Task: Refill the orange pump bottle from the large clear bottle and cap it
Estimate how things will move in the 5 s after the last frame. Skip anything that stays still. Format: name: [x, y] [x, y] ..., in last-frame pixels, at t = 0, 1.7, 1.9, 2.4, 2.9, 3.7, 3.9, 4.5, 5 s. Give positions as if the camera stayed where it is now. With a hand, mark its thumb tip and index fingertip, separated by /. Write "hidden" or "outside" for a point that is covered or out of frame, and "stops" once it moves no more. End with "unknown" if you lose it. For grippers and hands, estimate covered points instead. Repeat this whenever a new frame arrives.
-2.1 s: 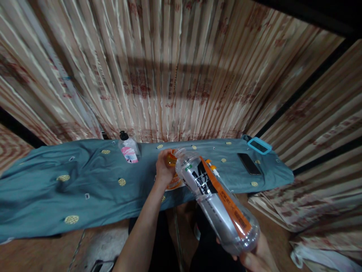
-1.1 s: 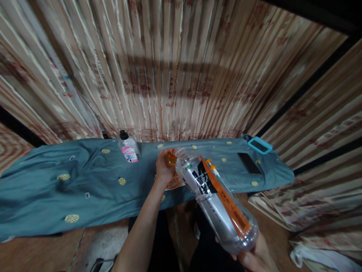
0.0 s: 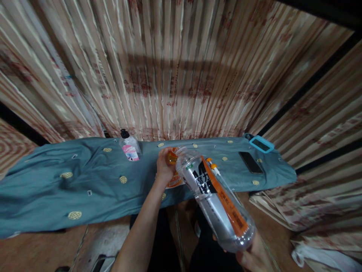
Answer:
large clear bottle with orange label: [215, 202] [214, 202] [213, 202] [213, 197] [214, 194] [213, 195] [213, 196] [216, 194] [216, 195]
right hand: [244, 246]/[231, 215] [244, 250]/[224, 215] [240, 254]/[226, 217] [242, 246]/[226, 207] [244, 228]/[226, 198] [239, 230]/[232, 205] [238, 227]/[228, 206] [241, 225]/[229, 204] [244, 226]/[229, 204]

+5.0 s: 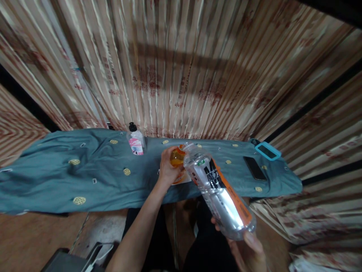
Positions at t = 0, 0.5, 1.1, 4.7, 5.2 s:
right hand: [245, 228]/[231, 206] [249, 227]/[237, 201] [250, 224]/[236, 206] unknown

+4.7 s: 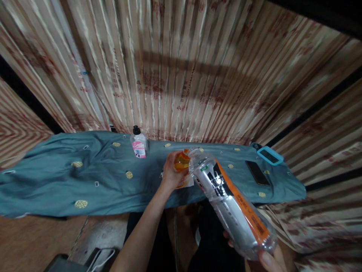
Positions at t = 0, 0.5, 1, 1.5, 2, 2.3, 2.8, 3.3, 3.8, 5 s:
large clear bottle with orange label: hidden hidden [232, 207] [233, 208] [233, 206] [233, 206] [231, 206] [228, 205] [226, 205] [224, 206]

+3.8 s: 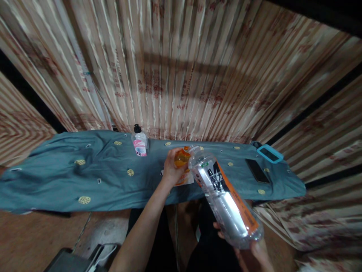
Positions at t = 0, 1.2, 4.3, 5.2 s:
right hand: [253, 237]/[240, 211] [252, 246]/[232, 209] unknown

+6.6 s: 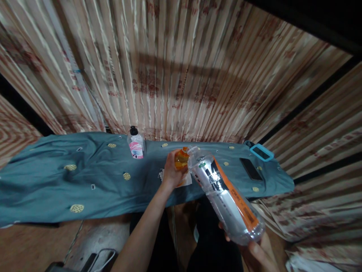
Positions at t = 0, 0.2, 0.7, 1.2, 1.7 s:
right hand: [252, 236]/[238, 208] [251, 234]/[238, 208] [249, 240]/[237, 213] [248, 243]/[235, 215] [244, 234]/[235, 211]

